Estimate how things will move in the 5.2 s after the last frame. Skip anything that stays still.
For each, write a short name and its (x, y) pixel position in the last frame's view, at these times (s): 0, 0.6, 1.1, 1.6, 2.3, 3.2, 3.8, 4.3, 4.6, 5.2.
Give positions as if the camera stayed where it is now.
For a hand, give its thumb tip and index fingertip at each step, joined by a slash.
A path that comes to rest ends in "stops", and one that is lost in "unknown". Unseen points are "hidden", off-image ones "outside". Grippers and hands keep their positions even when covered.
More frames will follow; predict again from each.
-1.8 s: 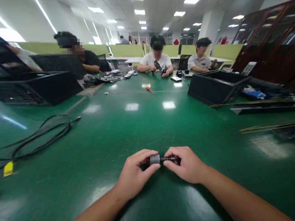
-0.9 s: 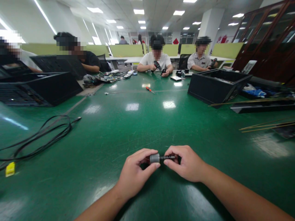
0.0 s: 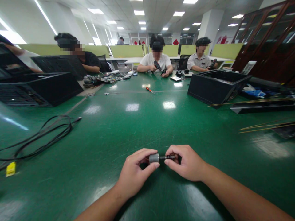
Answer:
small metal coil spring: (167, 157) (168, 157) (168, 157) (169, 156) (170, 155) (171, 154) stops

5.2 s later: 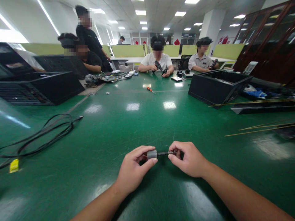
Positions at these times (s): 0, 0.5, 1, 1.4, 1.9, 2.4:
small metal coil spring: (173, 152) (174, 152) (175, 151) (176, 151) (176, 151) (180, 150)
right hand: (170, 157)/(170, 158) (171, 157)/(171, 158) (171, 157)/(172, 157) (172, 157)/(172, 157) (172, 157)/(172, 157) (177, 154)/(179, 156)

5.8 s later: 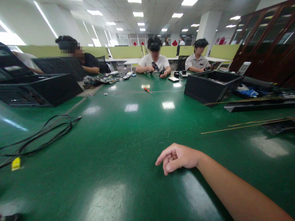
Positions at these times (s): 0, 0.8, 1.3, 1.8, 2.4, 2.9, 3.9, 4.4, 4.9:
grey cylindrical motor with shaft: hidden (156, 163) (151, 158) stops
right hand: (166, 173)/(156, 166) (167, 167)/(160, 153) (161, 166)/(157, 157) (161, 161)/(156, 155) (159, 163)/(156, 159) (159, 163)/(156, 159) (159, 162)/(157, 161) stops

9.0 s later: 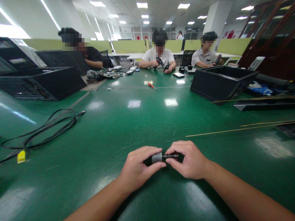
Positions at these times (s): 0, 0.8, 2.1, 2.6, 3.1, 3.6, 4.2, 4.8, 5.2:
right hand: (168, 160)/(167, 160) (169, 160)/(168, 159) (170, 160)/(170, 159) (171, 159)/(171, 158) (171, 159)/(171, 158) (171, 158)/(171, 157) (172, 158)/(172, 157) stops

